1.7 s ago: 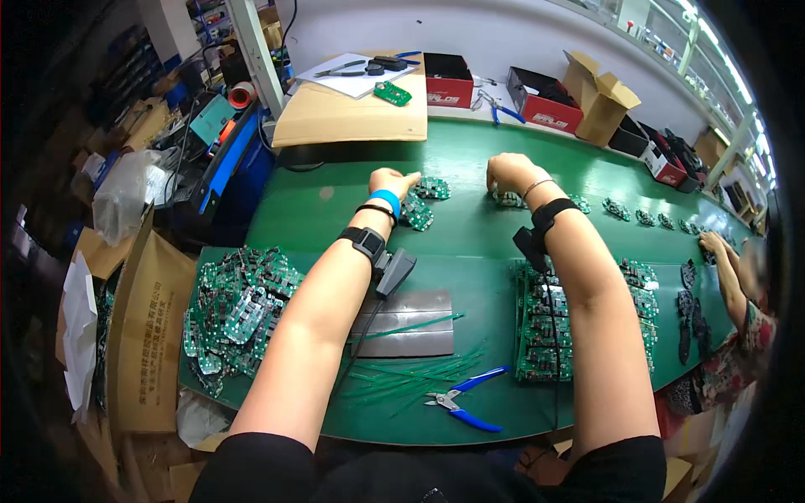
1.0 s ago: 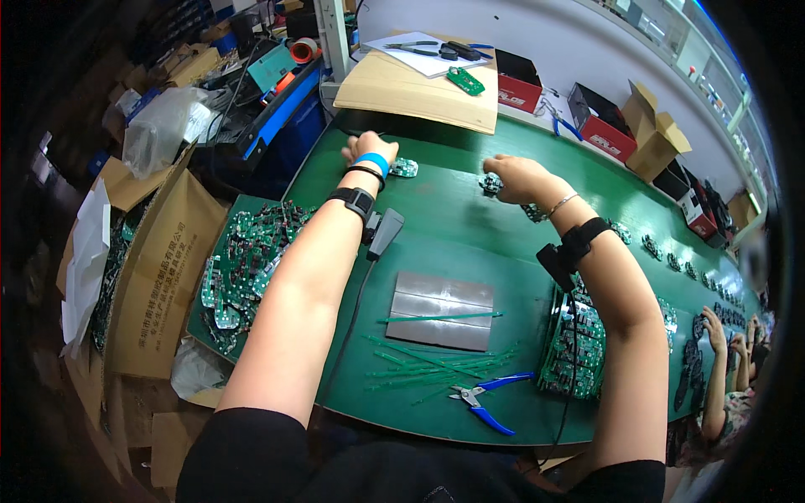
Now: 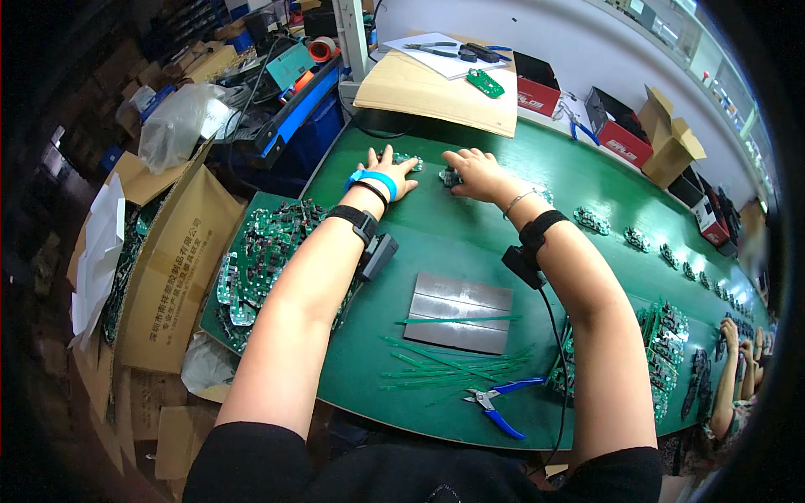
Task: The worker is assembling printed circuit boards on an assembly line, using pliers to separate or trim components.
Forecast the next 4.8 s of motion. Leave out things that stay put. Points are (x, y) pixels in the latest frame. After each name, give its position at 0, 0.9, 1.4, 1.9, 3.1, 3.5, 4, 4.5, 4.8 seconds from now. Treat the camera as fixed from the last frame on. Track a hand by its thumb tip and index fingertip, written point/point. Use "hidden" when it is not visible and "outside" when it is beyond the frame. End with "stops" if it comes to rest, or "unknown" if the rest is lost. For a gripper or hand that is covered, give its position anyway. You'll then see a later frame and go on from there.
blue-handled cutting pliers: (493, 400) (493, 400) (493, 400) (493, 400) (493, 400) (493, 400) (493, 400) (490, 404) (512, 392)
green four-board circuit panel: (566, 358) (566, 358) (566, 358) (596, 343) (627, 341) (520, 361) (364, 327) (386, 346) (390, 360)
small green circuit board: (402, 162) (426, 207) stops
small green circuit board: (453, 177) (472, 192) (492, 208) stops
thin green circuit panel edge strip: (458, 319) (458, 319) (458, 319) (458, 319) (458, 319) (458, 319) (448, 346) hidden hidden
left hand: (415, 186)/(418, 160) (491, 223)/(489, 189) outside/(134, 414) (110, 415)/(106, 394) (398, 442)/(373, 393) (458, 333)/(480, 297) (318, 313)/(341, 295) (357, 315)/(396, 303) (362, 331)/(387, 307)
right hand: (458, 189)/(454, 160) (595, 235)/(601, 223) (548, 362)/(585, 318) (549, 358)/(585, 318) (603, 368)/(629, 337) (570, 390)/(538, 341) (468, 372)/(472, 335) (502, 425)/(516, 382) (514, 411)/(522, 372)

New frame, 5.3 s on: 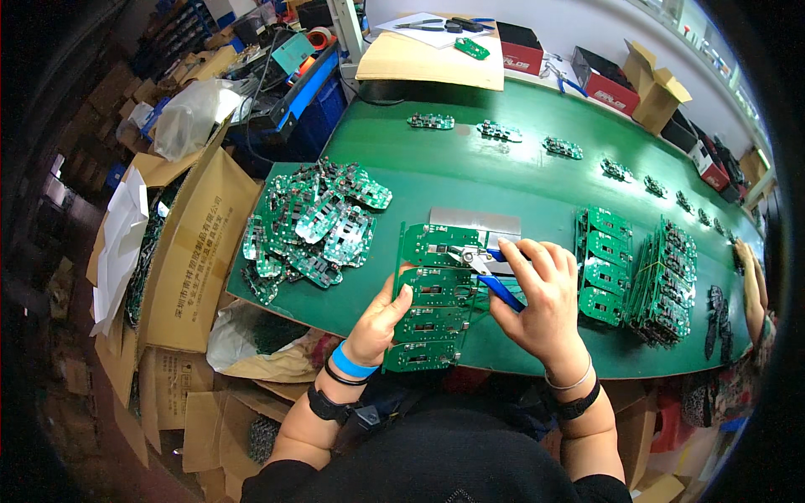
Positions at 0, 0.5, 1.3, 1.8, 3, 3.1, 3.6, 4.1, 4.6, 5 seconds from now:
blue-handled cutting pliers: (488, 268) (489, 267) (488, 266) (486, 266) (484, 281) (484, 282) (474, 287) (452, 287) stops
green four-board circuit panel: (434, 297) (437, 298) (437, 298) (436, 298) (406, 298) (408, 297) (418, 285) stops
left hand: (408, 285)/(424, 259) (412, 291)/(426, 265) (413, 289)/(429, 266) (414, 289)/(430, 268) (369, 269)/(422, 261) (372, 267)/(422, 256) (381, 266)/(406, 248) (393, 269)/(412, 246) (393, 267)/(413, 245) (384, 269)/(405, 248)
right hand: (502, 294)/(508, 242) (504, 298)/(508, 245) (504, 297)/(509, 242) (503, 296)/(509, 245) (500, 311)/(505, 270) (498, 312)/(502, 271) (501, 318)/(505, 266) (485, 314)/(484, 261) stops

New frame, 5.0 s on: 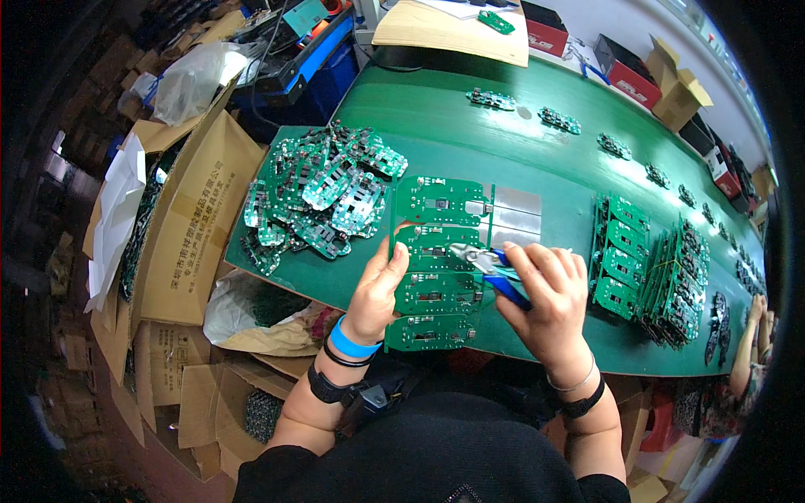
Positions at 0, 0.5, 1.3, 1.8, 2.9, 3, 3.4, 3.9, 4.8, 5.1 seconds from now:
blue-handled cutting pliers: (493, 268) (502, 267) (475, 291) (476, 290) (517, 267) (501, 264) (496, 262) (470, 307) (464, 306) (463, 305)
green four-board circuit panel: (436, 262) (419, 273) (432, 247) (432, 247) (411, 258) (411, 263) (417, 254) (416, 229) (415, 228) (409, 226)
left hand: (400, 243)/(422, 221) (380, 239)/(432, 230) (395, 223)/(418, 200) (398, 224)/(421, 199) (367, 227)/(421, 219) (374, 233)/(430, 223) (373, 224)/(431, 215) (379, 202)/(404, 187) stops
right hand: (503, 296)/(512, 248) (509, 291)/(517, 251) (493, 320)/(496, 265) (495, 318)/(495, 265) (521, 292)/(532, 248) (511, 288)/(521, 247) (509, 286)/(521, 242) (491, 335)/(488, 281) (489, 332)/(482, 279) (488, 330)/(481, 281)

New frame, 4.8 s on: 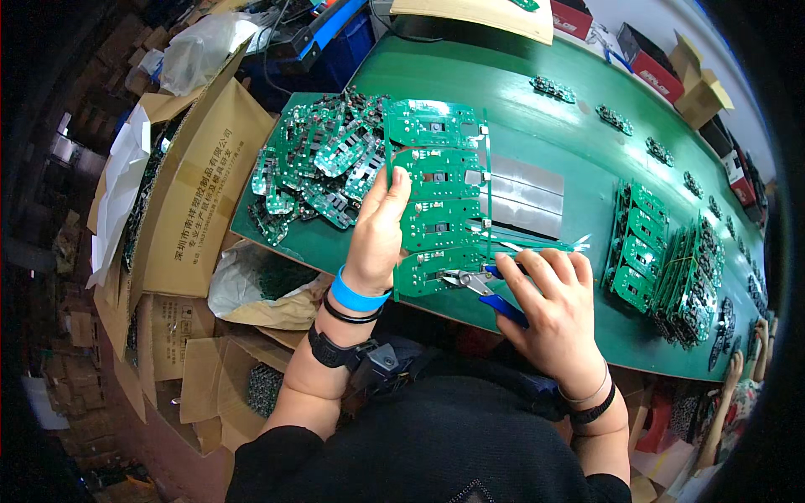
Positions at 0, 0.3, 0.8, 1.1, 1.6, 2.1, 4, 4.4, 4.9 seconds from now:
blue-handled cutting pliers: (485, 287) (484, 285) (484, 287) (483, 287) (540, 254) (521, 256) (556, 299) stops
green four-board circuit panel: (438, 200) (431, 198) (429, 196) (426, 197) (422, 222) (432, 241) (515, 164) (513, 145) (507, 167)
left hand: (400, 168)/(428, 152) (395, 167)/(422, 153) (389, 165)/(417, 151) (387, 168)/(416, 152) (373, 189)/(433, 184) (396, 208)/(459, 206) (531, 160)/(534, 142) (525, 117)/(520, 106) (516, 130)/(515, 126)
right hand: (508, 315)/(506, 259) (508, 313)/(505, 261) (507, 315)/(507, 261) (506, 317)/(503, 267) (545, 281)/(563, 239) (527, 282)/(545, 234) (567, 178)/(571, 140) (560, 150)/(566, 107) (571, 224)/(572, 221)

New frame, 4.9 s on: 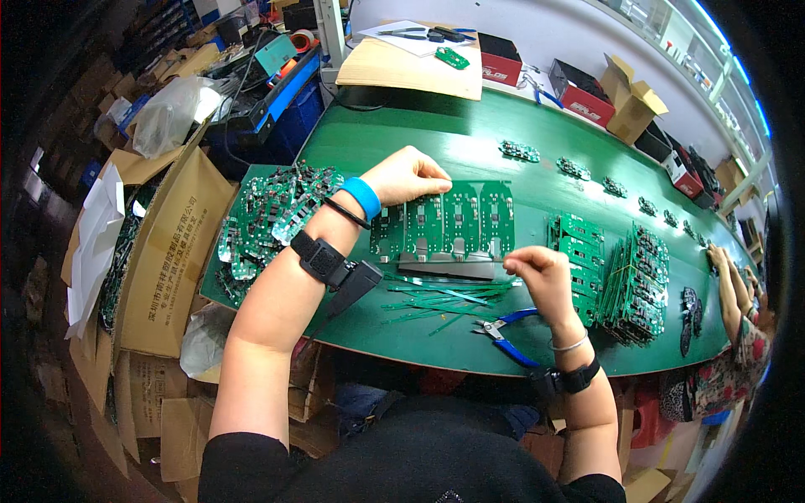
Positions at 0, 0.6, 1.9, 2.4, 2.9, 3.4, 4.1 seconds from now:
small green circuit board: hidden hidden (422, 159) (417, 116) (438, 132) stops
small green circuit board: hidden hidden (390, 184) (400, 147) (389, 146) (354, 140) (369, 129)
small green circuit board: hidden hidden (537, 196) (496, 145) stops
small green circuit board: hidden hidden (516, 178) (490, 114) hidden hidden (336, 150)
left hand: (447, 187)/(447, 184) (443, 190)/(442, 198) (413, 137)/(406, 142) (402, 110)/(395, 113) (385, 106)/(377, 116) (339, 122)/(335, 115) (351, 162)/(351, 139)
right hand: (506, 262)/(507, 259) (482, 234)/(481, 221) (523, 160)/(521, 156) (489, 107)/(481, 90) (474, 141)/(468, 134) (446, 176)/(439, 169) (436, 193)/(439, 174)

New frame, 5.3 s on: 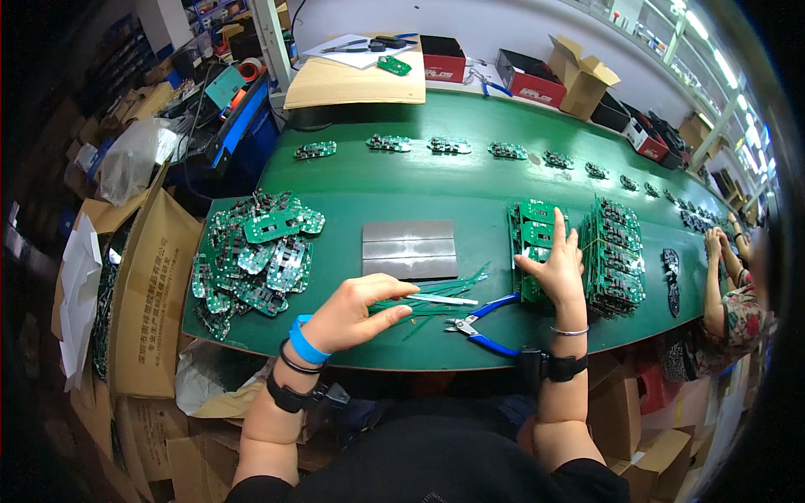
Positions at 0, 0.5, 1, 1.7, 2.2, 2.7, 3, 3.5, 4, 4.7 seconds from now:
blue-handled cutting pliers: (475, 327) (475, 331) (475, 335) (465, 291) (418, 278) (421, 280) (420, 280) (420, 279) (427, 292) (410, 303)
green four-board circuit panel: (538, 245) (455, 269) (369, 288) (372, 305) (367, 310) (367, 309) (366, 308) (367, 309) (337, 315) (343, 297)
left hand: (408, 312)/(414, 291) (427, 261)/(450, 248) (314, 269)/(366, 257) (331, 285)/(378, 280) (338, 297)/(368, 278) (340, 300)/(366, 278) (343, 300)/(369, 280) (340, 297)/(370, 279) (297, 292)/(348, 276) (302, 284)/(359, 275)
right hand: (520, 263)/(562, 208) (445, 305)/(481, 221) (490, 358)/(493, 303) (472, 313)/(470, 271) (437, 301)/(434, 253) (441, 303)/(436, 254) (443, 303)/(437, 253) (440, 303)/(435, 257) (443, 312)/(440, 272) (433, 324)/(425, 274)

